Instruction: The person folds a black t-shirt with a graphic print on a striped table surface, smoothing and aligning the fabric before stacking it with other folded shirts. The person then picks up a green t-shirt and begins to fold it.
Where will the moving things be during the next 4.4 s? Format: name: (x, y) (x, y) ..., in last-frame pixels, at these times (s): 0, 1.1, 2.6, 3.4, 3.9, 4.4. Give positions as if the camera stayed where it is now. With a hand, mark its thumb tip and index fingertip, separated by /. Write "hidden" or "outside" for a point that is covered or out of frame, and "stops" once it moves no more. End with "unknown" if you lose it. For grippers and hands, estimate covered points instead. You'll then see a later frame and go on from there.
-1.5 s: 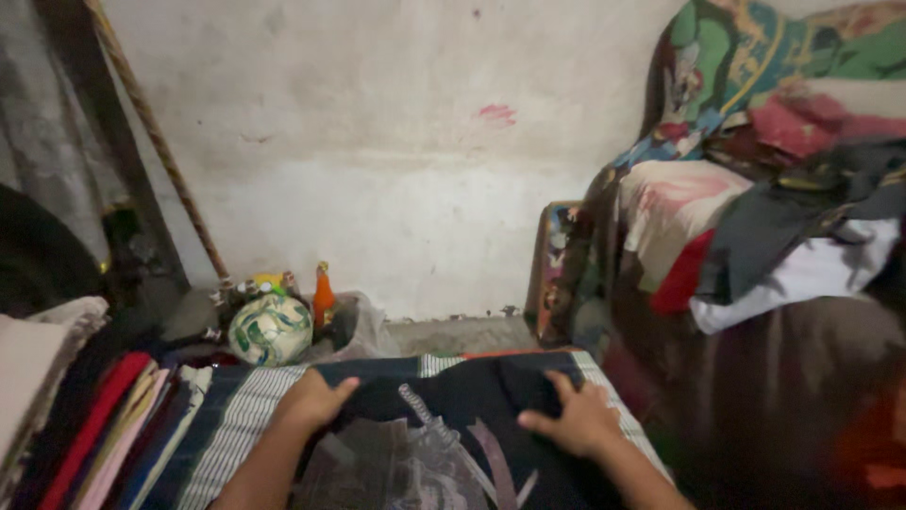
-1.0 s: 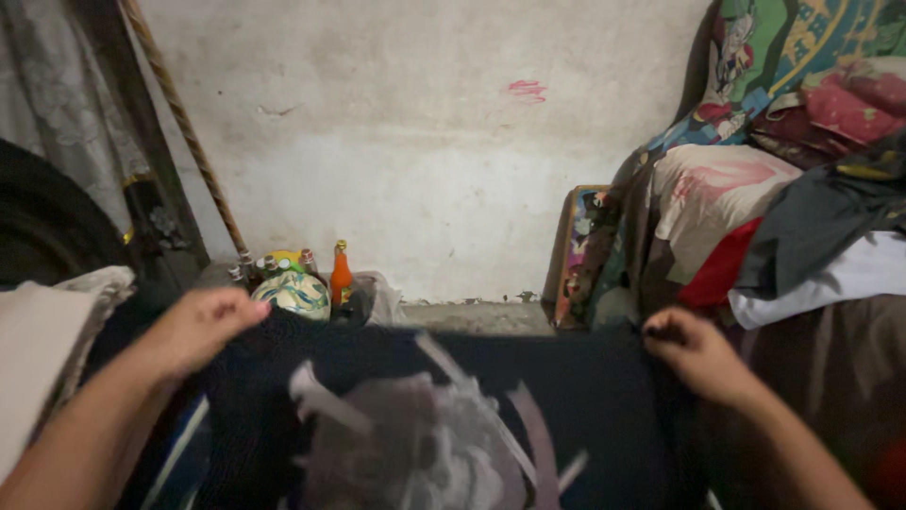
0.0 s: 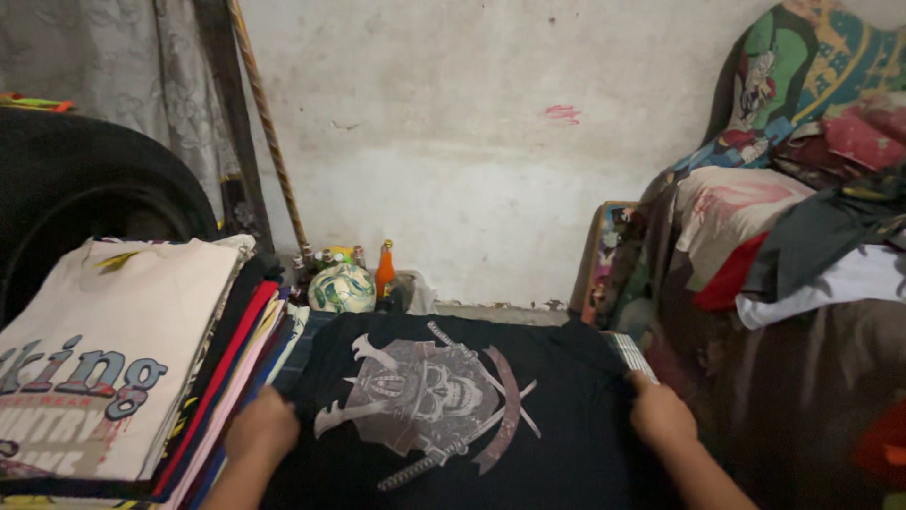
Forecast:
black t-shirt with skull print: (460, 411) (486, 397) (492, 422) (494, 431) (494, 401) (506, 386)
left hand: (287, 402)/(268, 403) (349, 317)/(328, 323) (405, 449)/(377, 404) outside (310, 472)/(333, 451) (323, 320)/(315, 344)
right hand: (640, 401)/(637, 381) (646, 351)/(670, 360) (647, 501)/(669, 471) outside outside (724, 405)/(703, 422)

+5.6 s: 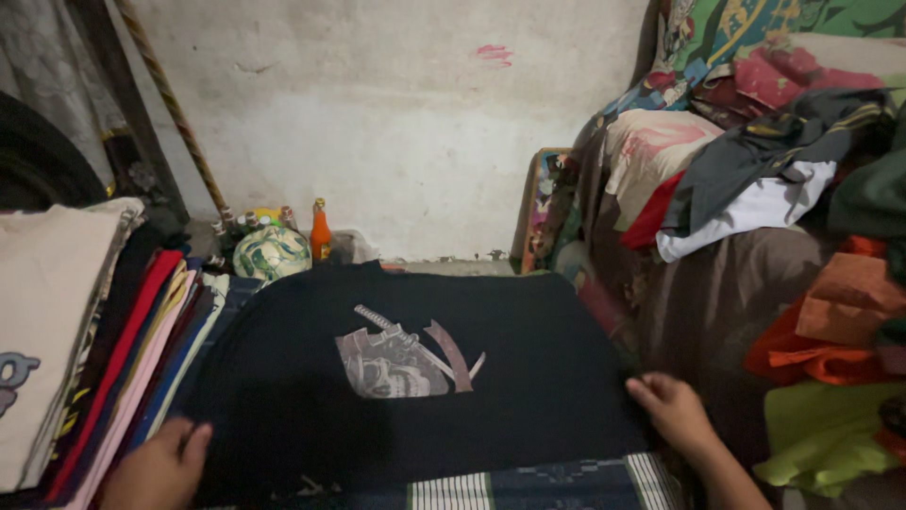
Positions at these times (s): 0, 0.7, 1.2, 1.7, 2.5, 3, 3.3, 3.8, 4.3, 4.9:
black t-shirt with skull print: (425, 380) (412, 378) (394, 383) (404, 366) (412, 372) (415, 379) (406, 383) (405, 388) (406, 381) (413, 375)
left hand: (203, 433)/(190, 435) (182, 473)/(175, 433) (199, 468)/(189, 473) (186, 454)/(176, 438) (240, 341)/(251, 338) (231, 439)/(226, 397) (305, 430)/(293, 390) (221, 429)/(204, 440) (240, 413)/(221, 409) (216, 413)/(190, 411)
right hand: (637, 381)/(641, 388) (514, 402)/(517, 356) (313, 371)/(346, 355) (355, 341)/(370, 337) (358, 373)/(347, 359) (363, 438)/(348, 439) (332, 432)/(335, 388) (307, 451)/(319, 389) (594, 400)/(580, 371) (630, 374)/(623, 387)

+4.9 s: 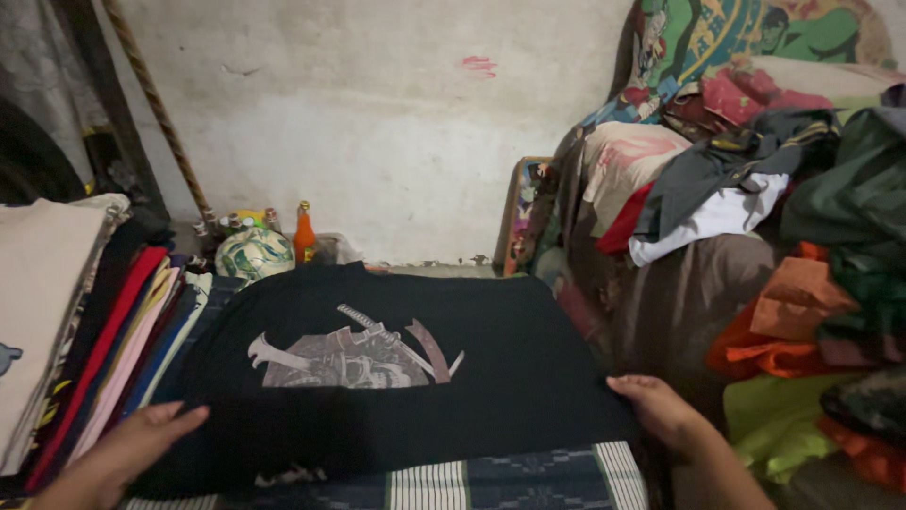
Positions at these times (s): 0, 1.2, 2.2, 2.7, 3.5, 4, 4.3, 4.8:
black t-shirt with skull print: (403, 375) (412, 363) (416, 366) (415, 360) (417, 384) (403, 388) (407, 388) (411, 389)
left hand: (206, 409)/(179, 407) (333, 386)/(323, 357) (286, 298)/(271, 297) (271, 276)/(271, 260) (208, 385)/(215, 378) (166, 377)/(180, 370) (190, 347)/(202, 354) (216, 331)/(210, 336)
right hand: (612, 379)/(606, 392) (521, 370)/(537, 344) (548, 298)/(538, 279) (572, 286)/(565, 268) (618, 367)/(601, 352) (587, 328)/(590, 342) (599, 335)/(603, 345) (592, 327)/(609, 338)

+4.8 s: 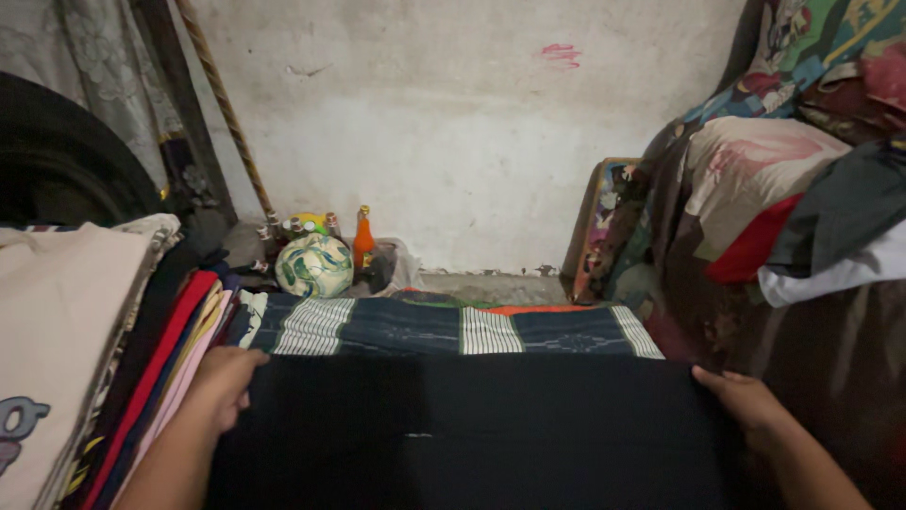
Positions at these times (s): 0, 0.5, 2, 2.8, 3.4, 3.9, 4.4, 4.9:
black t-shirt with skull print: (474, 432) (471, 432) (460, 422) (475, 426) (477, 436) (482, 446) (465, 439) (384, 461)
left hand: (269, 353)/(264, 358) (264, 365)/(271, 356) (286, 349)/(282, 356) (300, 361)/(296, 343) (370, 399)/(339, 356) (377, 397)/(345, 353) (447, 433)/(418, 384) (397, 387)/(424, 391)
right hand: (696, 372)/(715, 383) (702, 379)/(694, 395) (487, 379)/(489, 365) (401, 380)/(408, 363) (398, 397)/(407, 358) (703, 430)/(719, 431) (707, 410)/(696, 424) (464, 403)/(460, 382)

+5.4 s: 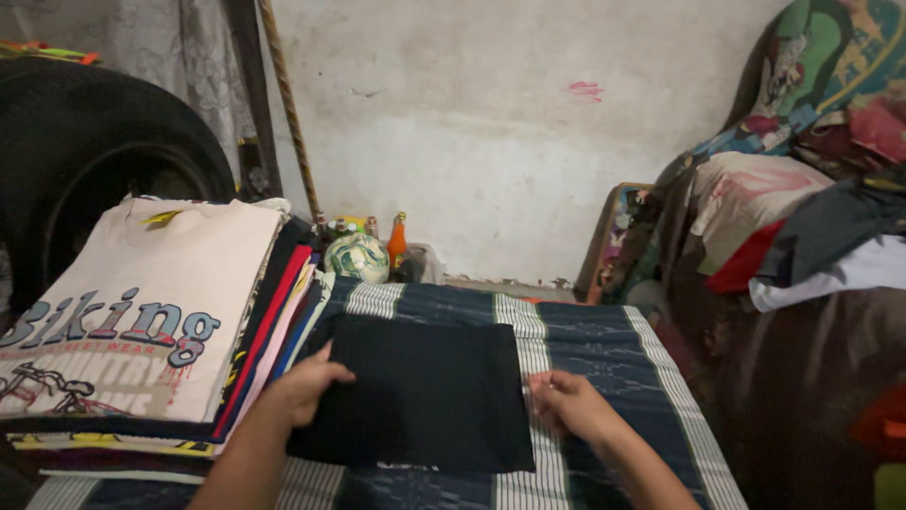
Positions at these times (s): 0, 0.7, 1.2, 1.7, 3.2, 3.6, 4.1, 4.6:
black t-shirt with skull print: (418, 394) (409, 396) (407, 393) (411, 394) (514, 420) (514, 424) (517, 422) (514, 401)
left hand: (349, 377)/(353, 338) (430, 380)/(425, 348) (413, 369)/(399, 344) (337, 393)/(321, 353) (440, 408)/(429, 416) (448, 410)/(437, 412) (456, 428)/(441, 404) (485, 403)/(459, 370)
right hand: (535, 382)/(532, 392) (445, 355)/(453, 328) (457, 375)/(476, 342) (502, 406)/(526, 377) (596, 448)/(615, 439) (589, 444)/(602, 437) (590, 468)/(600, 427) (532, 453)/(552, 408)

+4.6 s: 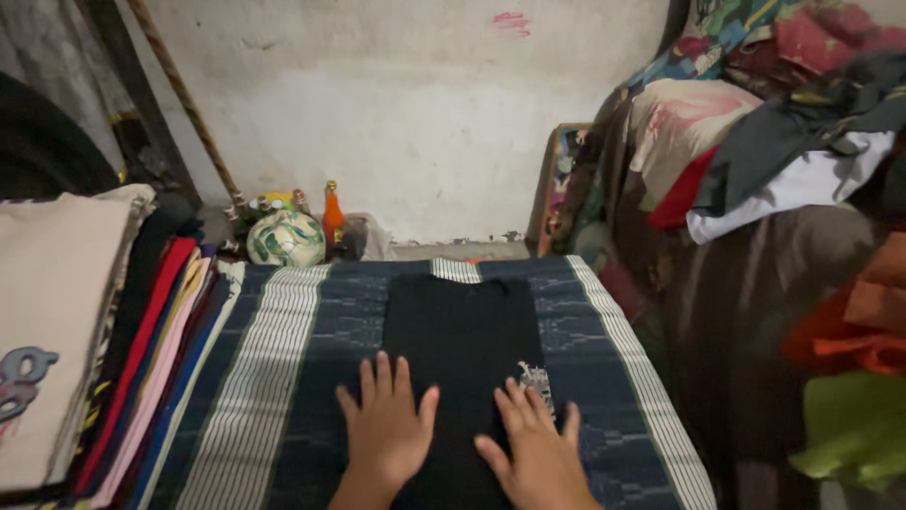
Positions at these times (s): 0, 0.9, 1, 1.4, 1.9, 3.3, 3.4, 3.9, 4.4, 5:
black t-shirt with skull print: (460, 385) (455, 382) (452, 380) (457, 398) (465, 402) (460, 409) (458, 407) (463, 403) (174, 351) outside
left hand: (428, 393)/(398, 360) (406, 315)/(390, 284) (373, 310)/(370, 293) (416, 397)/(393, 354) (367, 454)/(348, 437) (405, 379)/(384, 360) (403, 365)/(371, 361) (422, 361)/(418, 365) (24, 323)/(84, 302) outside
right hand: (482, 441)/(501, 387) (494, 328)/(519, 292) (508, 318)/(532, 288) (483, 428)/(506, 376) (564, 462)/(582, 436) (518, 393)/(534, 375) (523, 369)/(548, 367) (510, 359)/(511, 352) (273, 279)/(285, 212) (56, 315)/(134, 266)

